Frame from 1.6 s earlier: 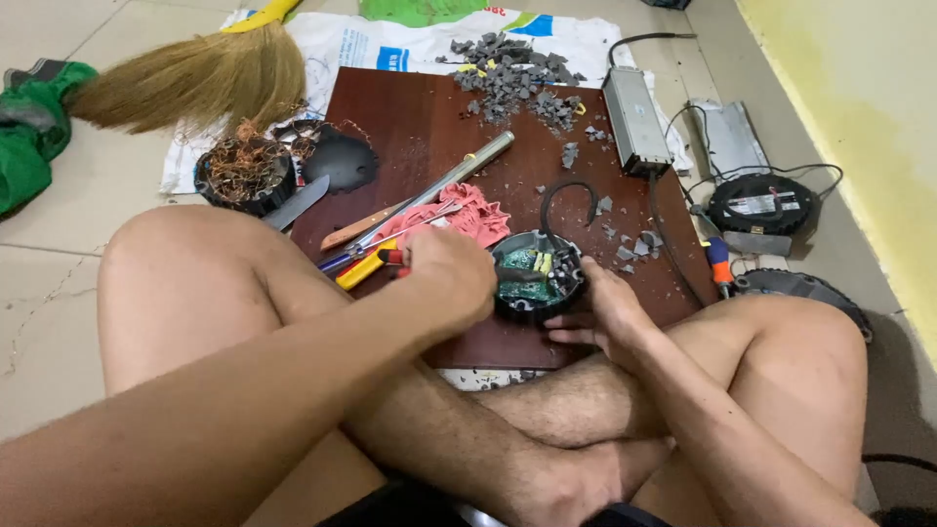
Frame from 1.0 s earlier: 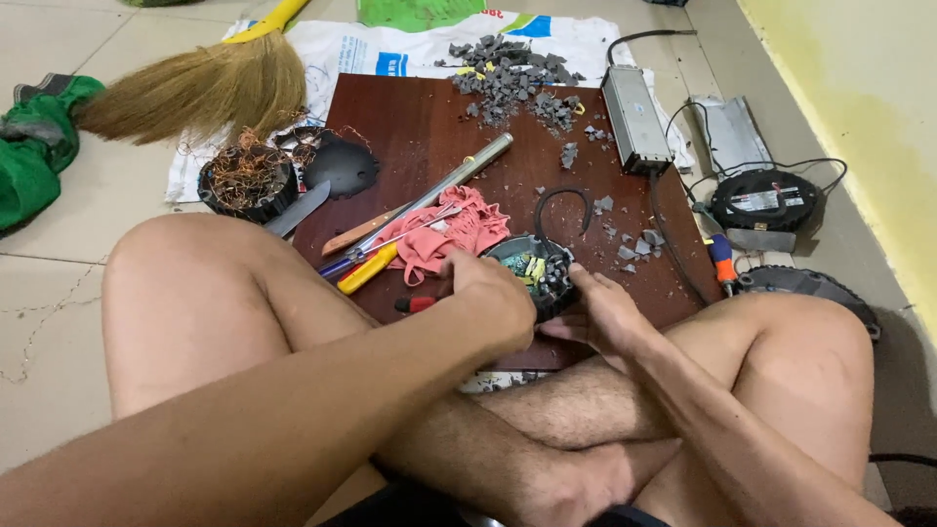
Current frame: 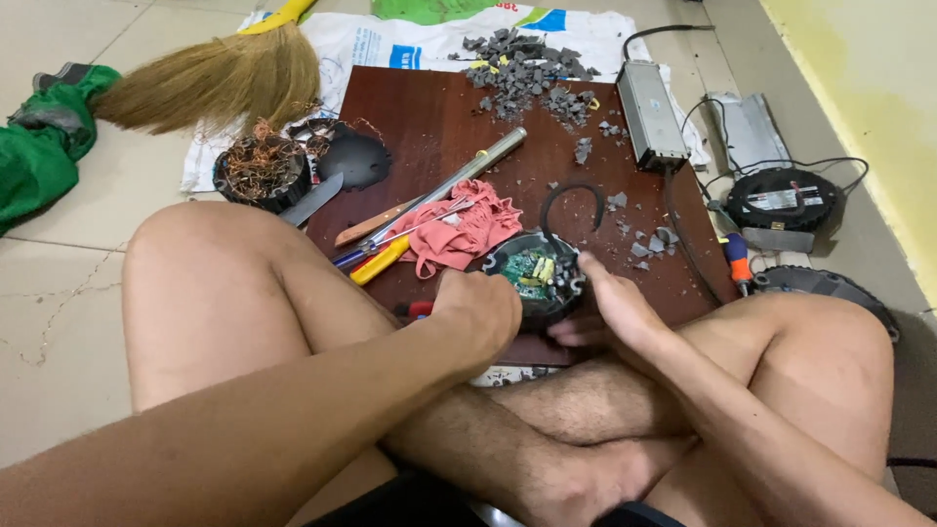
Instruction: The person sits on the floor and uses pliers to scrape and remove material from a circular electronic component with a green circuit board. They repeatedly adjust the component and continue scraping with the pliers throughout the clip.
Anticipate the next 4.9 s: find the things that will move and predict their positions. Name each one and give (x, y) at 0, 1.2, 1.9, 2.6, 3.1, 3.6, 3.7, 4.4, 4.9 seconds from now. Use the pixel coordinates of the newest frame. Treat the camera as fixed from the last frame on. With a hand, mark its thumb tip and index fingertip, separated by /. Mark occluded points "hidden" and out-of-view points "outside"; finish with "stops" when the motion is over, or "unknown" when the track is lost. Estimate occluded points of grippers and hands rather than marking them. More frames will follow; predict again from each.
round black housing with green circuit board: (536, 278) (538, 294) (544, 305) (546, 297) (546, 304) (579, 260) (584, 259) (577, 261) (576, 266)
red and black pliers: (463, 307) (465, 313) (467, 307) (481, 314) (471, 295) (439, 252) (448, 273) (436, 277) (422, 282)
blue-handled screwdriver: (394, 237) (394, 237) (394, 237) (394, 237) (394, 237) (394, 237) (394, 237) (428, 229) (512, 307)
left hand: (486, 312)/(491, 320) (497, 328)/(490, 320) (489, 316)/(492, 301) (538, 327)/(521, 328) (494, 305)/(494, 303) (439, 270)/(426, 262) (448, 290)/(435, 275) (446, 245)/(451, 252) (492, 313)/(503, 330)
right hand: (583, 247)/(595, 275) (586, 259)/(587, 286) (585, 266)/(591, 291) (588, 266)/(595, 291) (581, 267)/(585, 294) (602, 222)/(603, 254) (628, 225)/(632, 247) (611, 218)/(626, 251) (620, 235)/(629, 242)

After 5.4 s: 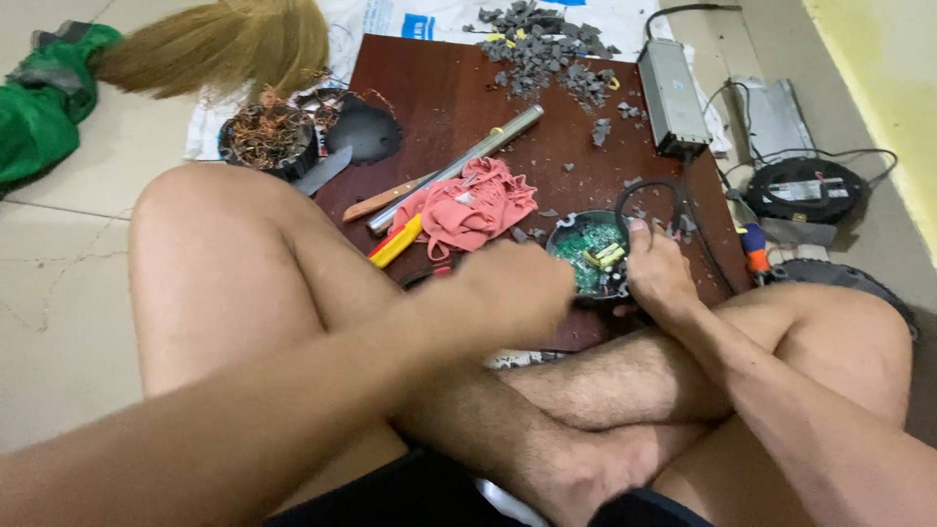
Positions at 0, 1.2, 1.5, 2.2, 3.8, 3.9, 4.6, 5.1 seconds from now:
red and black pliers: (439, 272) (439, 272) (439, 272) (439, 272) (439, 272) (444, 271) (465, 267) (516, 266)
blue-handled screwdriver: (549, 297) (565, 332) (519, 297) (525, 269) (527, 258) (527, 235) (380, 198) (380, 198)
left hand: (546, 302)/(537, 315) (555, 366)/(560, 322) (506, 305)/(500, 304) (510, 260)/(490, 269) (528, 241)/(488, 252) (514, 232)/(472, 238) (434, 313)/(414, 287) (477, 276)/(478, 269)
right hand: (629, 221)/(636, 232) (636, 229)/(645, 237) (621, 225)/(635, 238) (629, 205)/(632, 228) (663, 230)/(673, 210) (651, 223)/(657, 214) (651, 238)/(655, 245) (652, 238)/(654, 246)

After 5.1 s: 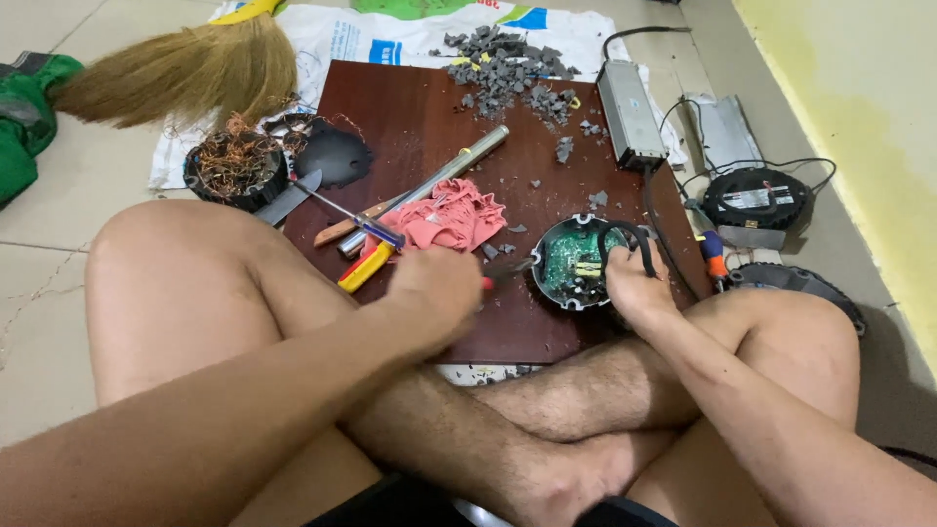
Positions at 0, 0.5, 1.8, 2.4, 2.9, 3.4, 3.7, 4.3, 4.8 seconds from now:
round black housing with green circuit board: (577, 263) (575, 267) (545, 297) (539, 306) (546, 306) (547, 309) (544, 309) (551, 300) (549, 322)
red and black pliers: (482, 283) (493, 278) (514, 318) (506, 323) (497, 314) (488, 336) (503, 341) (515, 335) (526, 330)
left hand: (451, 292)/(453, 284) (523, 317)/(514, 307) (495, 348)/(466, 351) (488, 352)/(457, 349) (477, 336)/(465, 322) (478, 351)/(473, 334) (495, 360)/(479, 361) (513, 365)/(492, 353) (517, 374)/(474, 360)
right hand: (620, 246)/(623, 253) (625, 256)/(624, 258) (567, 261)/(559, 271) (570, 272)/(563, 284) (570, 274)/(563, 279) (562, 268)/(564, 265) (568, 271)/(565, 282) (581, 269)/(584, 276) (557, 283)/(557, 284)

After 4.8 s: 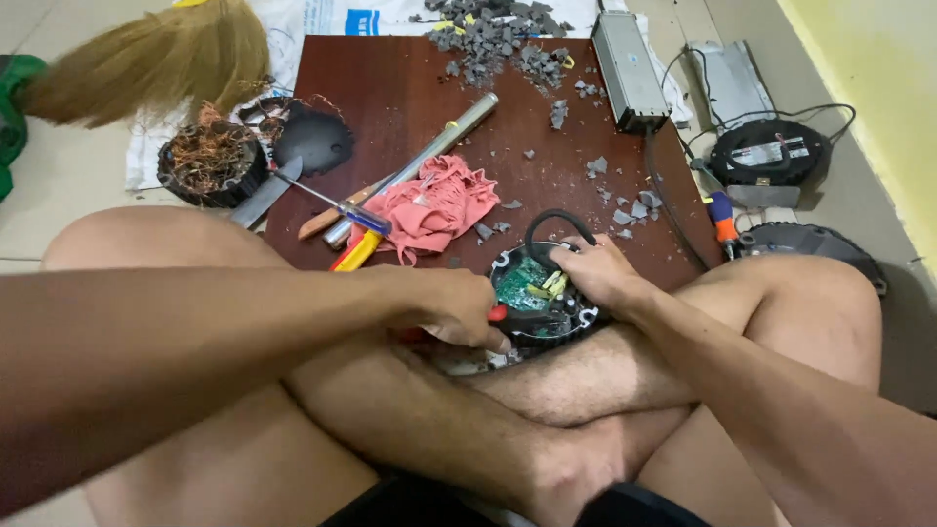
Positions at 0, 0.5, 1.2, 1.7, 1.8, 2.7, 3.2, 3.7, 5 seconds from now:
round black housing with green circuit board: (540, 294) (535, 292) (535, 286) (537, 280) (537, 279) (543, 270) (543, 263) (544, 260) (554, 253)
red and black pliers: (490, 316) (483, 322) (482, 360) (500, 359) (499, 359) (508, 319) (484, 287) (483, 298) (514, 304)
left hand: (503, 354)/(461, 342) (506, 354)/(473, 354) (507, 381)/(493, 363) (518, 375)/(500, 373) (511, 374)/(498, 363) (484, 349)/(477, 334) (451, 280)/(464, 260) (461, 322)/(457, 299) (487, 330)/(479, 318)
right hand: (545, 253)/(547, 253) (529, 254)/(532, 263) (554, 244)/(551, 249) (565, 242)/(572, 252) (566, 241)/(570, 254) (585, 236)/(591, 239) (587, 232)/(598, 237) (586, 234)/(590, 239) (604, 229)/(607, 233)

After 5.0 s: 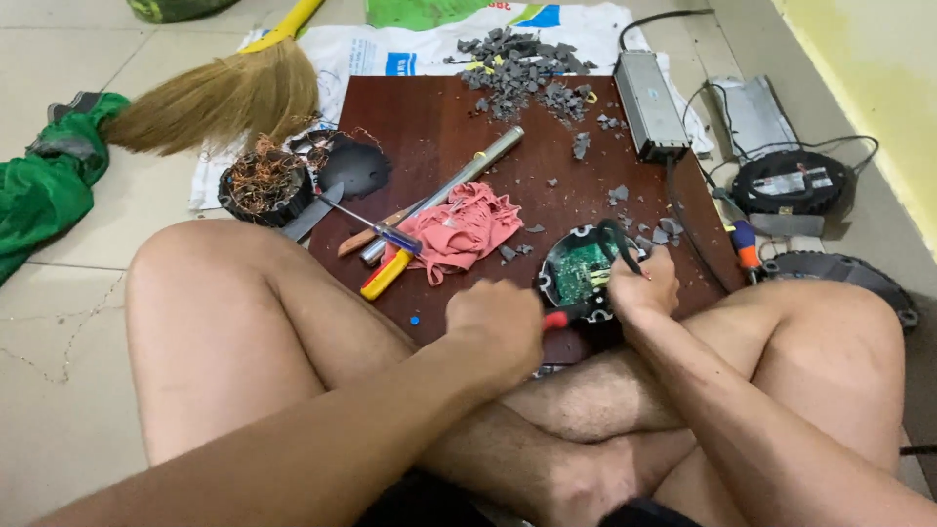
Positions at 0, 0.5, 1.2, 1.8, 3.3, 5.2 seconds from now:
round black housing with green circuit board: (583, 275) (577, 276) (568, 273) (567, 282) (566, 293) (561, 299)
red and black pliers: (545, 321) (538, 347) (535, 346) (495, 285) (478, 264) hidden
left hand: (518, 344)/(510, 333) (552, 355)/(543, 374) (545, 330)/(565, 339) (469, 306)/(463, 316) (502, 313)/(495, 302) (547, 367)/(530, 373)
right hand: (633, 253)/(636, 257) (620, 245)/(624, 246) (617, 258)/(614, 260) (602, 258)/(604, 263) (556, 299)/(598, 279) (564, 252)/(593, 252)

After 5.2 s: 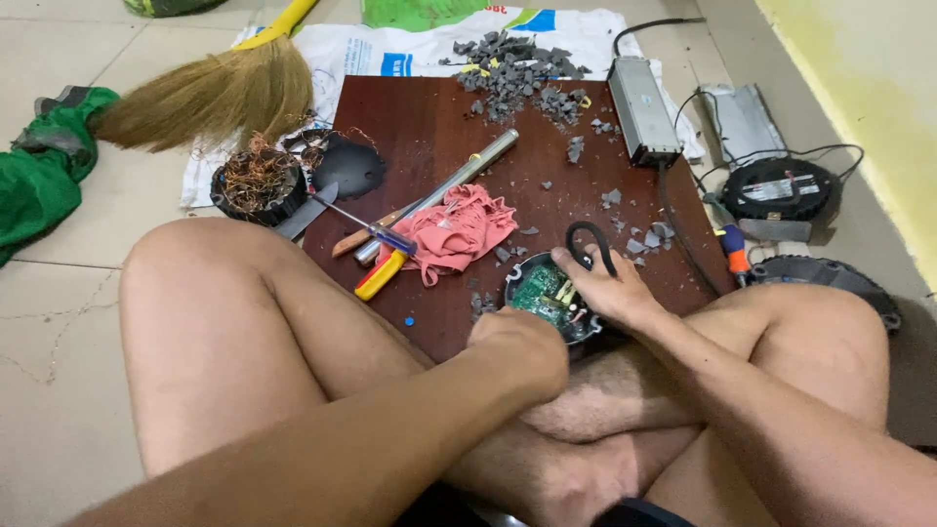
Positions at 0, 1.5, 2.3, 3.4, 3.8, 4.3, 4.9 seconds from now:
round black housing with green circuit board: (553, 297) (561, 281) (564, 278) (551, 271) (548, 273) (546, 272) (547, 279)
red and black pliers: hidden (477, 320) (458, 296) (438, 269) stops
blue-handled screwdriver: (363, 225) (363, 225) (363, 225) (469, 296) (483, 329) (483, 330) (512, 338)
left hand: (539, 364)/(522, 370) (532, 319)/(515, 321) (494, 305)/(481, 293) (473, 291)/(481, 297) (470, 342)/(480, 339) (475, 351)/(482, 357) (498, 372)/(494, 367)
right hand: (558, 250)/(586, 251) (592, 239)/(615, 255) (599, 239)/(616, 243) (582, 233)/(582, 234) (582, 238)/(584, 238) stops

